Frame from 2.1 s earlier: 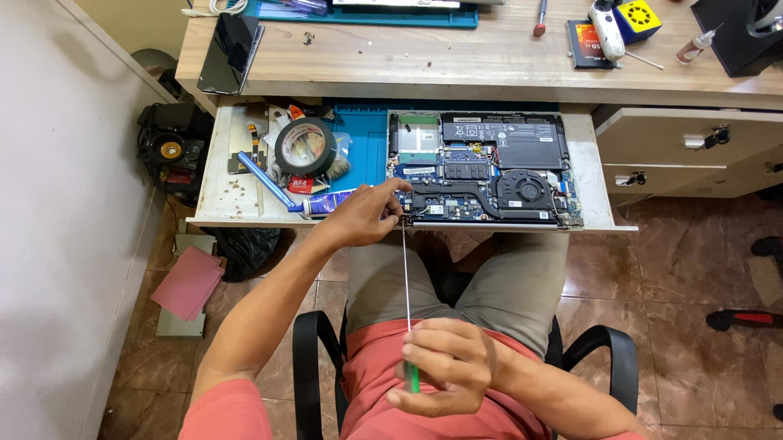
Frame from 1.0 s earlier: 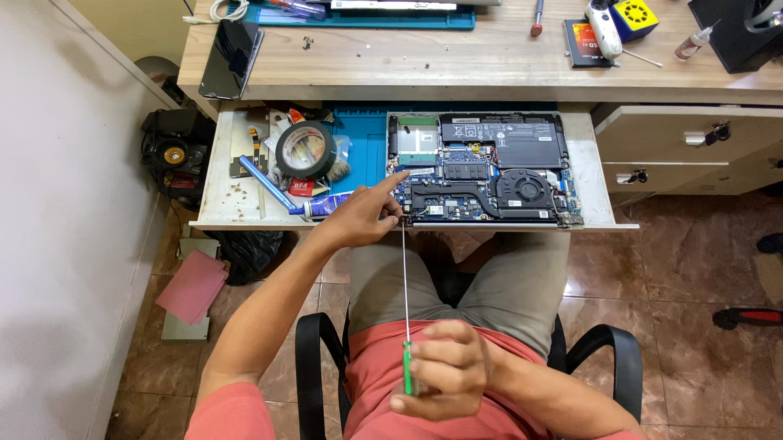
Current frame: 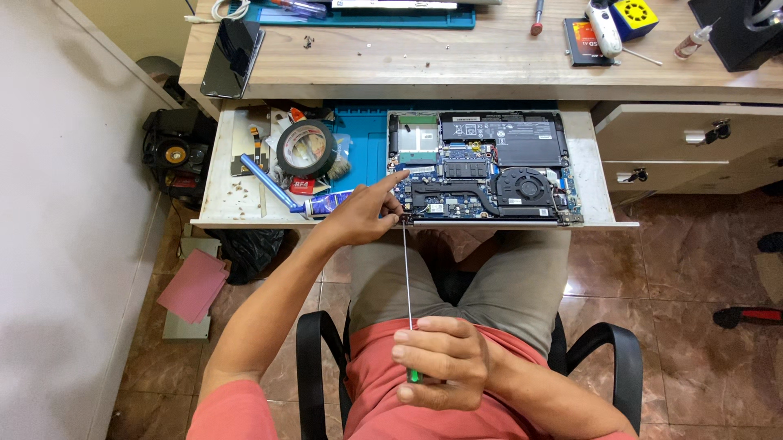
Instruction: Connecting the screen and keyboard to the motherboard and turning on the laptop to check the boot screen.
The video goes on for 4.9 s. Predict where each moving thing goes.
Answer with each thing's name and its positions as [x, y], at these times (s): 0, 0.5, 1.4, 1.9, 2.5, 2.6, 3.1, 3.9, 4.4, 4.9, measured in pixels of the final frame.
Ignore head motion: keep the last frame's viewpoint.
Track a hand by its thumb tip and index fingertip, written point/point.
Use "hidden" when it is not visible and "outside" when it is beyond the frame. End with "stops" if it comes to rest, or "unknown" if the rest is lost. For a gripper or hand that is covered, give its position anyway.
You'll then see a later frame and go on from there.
long green-handled screwdriver: [410, 315] [413, 314] [415, 315] [417, 310] [419, 306] [419, 306] [436, 314] [551, 241] [553, 240] [598, 156]
left hand: [393, 222]/[409, 175] [393, 223]/[410, 176] [397, 227]/[409, 177] [396, 232]/[410, 181] [395, 231]/[410, 187] [395, 231]/[410, 187] [394, 231]/[411, 190] [388, 231]/[403, 189] [381, 206]/[380, 172] [412, 112]/[409, 92]
right hand: [402, 396]/[399, 395] [404, 393]/[402, 391] [402, 384]/[407, 389] [418, 373]/[417, 381] [420, 383]/[418, 381] [424, 381]/[421, 379] [454, 394]/[444, 338] [581, 266]/[670, 284] [580, 263]/[668, 279] [630, 174]/[731, 178]

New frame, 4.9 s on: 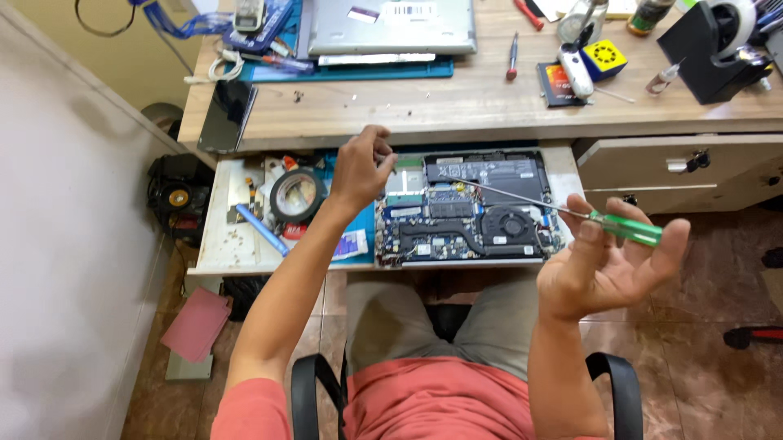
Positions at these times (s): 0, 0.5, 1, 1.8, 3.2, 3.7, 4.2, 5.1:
long green-handled screwdriver: [563, 210] [554, 123] [547, 106] [583, 108] [519, 125] [519, 121] [526, 114] [495, 43]
left hand: [394, 161]/[390, 143] [400, 115]/[399, 104] [444, 108]/[446, 102] [436, 104]/[437, 103] [404, 193]/[406, 185] [410, 182]/[411, 175] [425, 137]/[421, 122] [429, 85]/[419, 72]
right hand: [596, 226]/[683, 235] [597, 124]/[674, 114] [587, 108]/[658, 92] [624, 110]/[701, 100] [529, 126]/[554, 102] [533, 121]/[561, 100] [549, 110]/[595, 85] [490, 77]/[490, 76]

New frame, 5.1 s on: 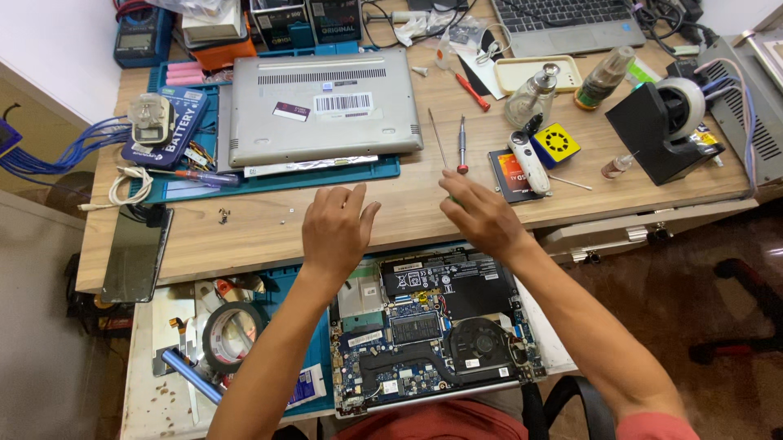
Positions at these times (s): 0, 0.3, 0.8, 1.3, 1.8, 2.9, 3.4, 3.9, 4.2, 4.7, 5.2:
left hand: [375, 211]/[361, 196] [342, 270]/[329, 254] [342, 346]/[326, 318] [361, 340]/[335, 305] [347, 334]/[318, 304] [364, 342]/[324, 307] [428, 311]/[440, 301] [443, 300]/[445, 306] [449, 295]/[452, 304] [442, 309]/[447, 309] [446, 302]/[447, 308]
right hand: [442, 207]/[441, 207] [431, 212]/[425, 192] [478, 288]/[475, 262] [502, 295]/[507, 265] [500, 296]/[517, 278] [448, 323]/[464, 305] [455, 312]/[451, 305] [470, 308]/[459, 295] [470, 307]/[461, 295] [468, 308]/[461, 300] [456, 311]/[455, 308]

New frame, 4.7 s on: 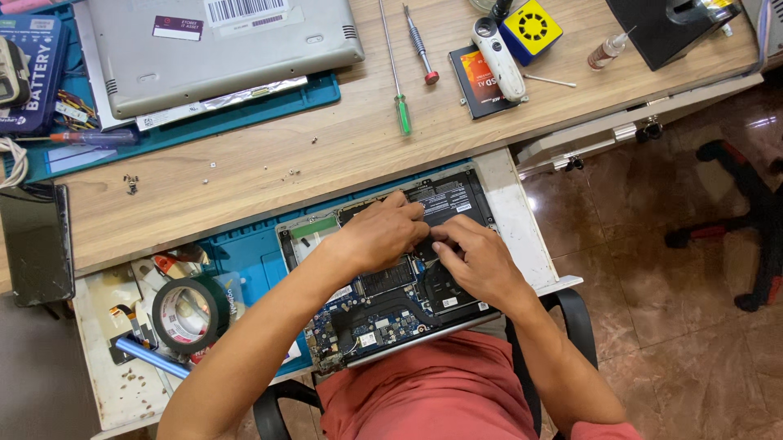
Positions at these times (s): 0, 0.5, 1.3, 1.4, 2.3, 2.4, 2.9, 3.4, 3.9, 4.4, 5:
left hand: [413, 250]/[417, 250] [414, 244]/[417, 249] [341, 289]/[347, 275] [337, 294]/[341, 279] [318, 318]/[316, 308] [319, 317]/[316, 306] [401, 251]/[413, 252] [414, 242]/[417, 245] [416, 246]/[418, 251] stops
right hand: [438, 248]/[431, 240] [426, 254]/[425, 249] [410, 253]/[418, 255] [411, 252]/[419, 254] [411, 252]/[410, 245] [414, 249]/[410, 241] [438, 251]/[422, 246] [440, 243]/[428, 240] [428, 257]/[424, 256] [423, 263]/[427, 261] [422, 259]/[425, 264]

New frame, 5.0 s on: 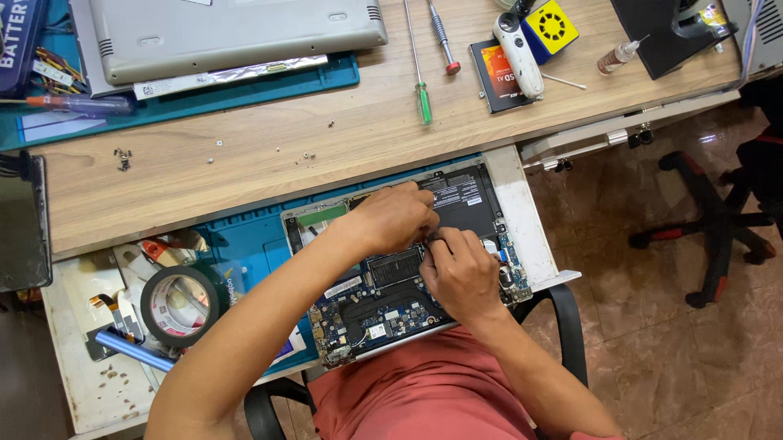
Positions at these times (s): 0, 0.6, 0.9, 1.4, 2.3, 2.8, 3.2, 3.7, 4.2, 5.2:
left hand: [422, 240]/[422, 244] [421, 240]/[423, 243] [422, 238]/[423, 245] [428, 239]/[424, 247] [376, 257]/[384, 250] [347, 294]/[346, 281] [345, 292]/[339, 276] [344, 292]/[338, 275] [344, 292]/[336, 276] [346, 335]/[318, 302]
right hand: [435, 252]/[438, 257] [431, 255]/[436, 256] [436, 257]/[437, 261] [438, 245]/[436, 247] [422, 244]/[426, 244] [422, 243]/[433, 247] [422, 239]/[432, 243] [425, 241]/[436, 239] [427, 245]/[432, 250] [504, 247]/[513, 230]

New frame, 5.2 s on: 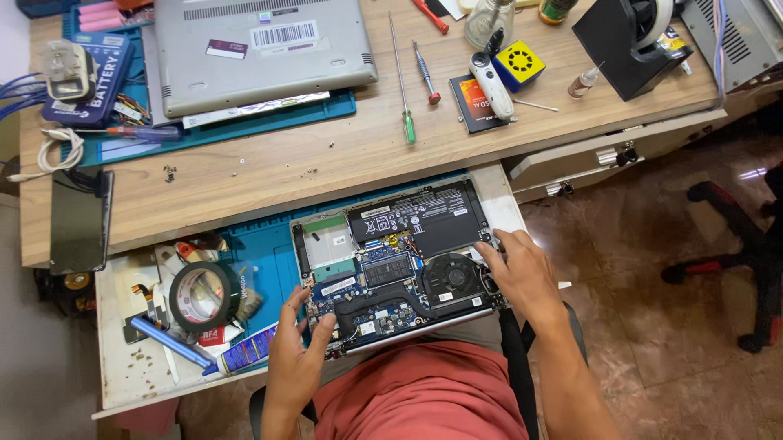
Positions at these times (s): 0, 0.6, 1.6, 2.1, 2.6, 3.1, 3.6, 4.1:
laptop with exposed motherboard: [396, 263] [401, 265] [402, 282] [399, 278] [401, 230] [402, 225] [379, 193] [397, 184]
left hand: [330, 320]/[311, 294] [305, 307]/[296, 289] [274, 322]/[281, 296] [238, 317]/[272, 275] [250, 303]/[307, 265] [257, 274]/[285, 241] [244, 221]/[240, 202] [270, 153]/[304, 114]
right hand: [481, 250]/[495, 238] [496, 233]/[502, 252] [539, 259]/[495, 255] [516, 274]/[497, 252] [532, 281]/[518, 251] [517, 313]/[515, 263] [514, 240]/[489, 248] [462, 269]/[436, 271]

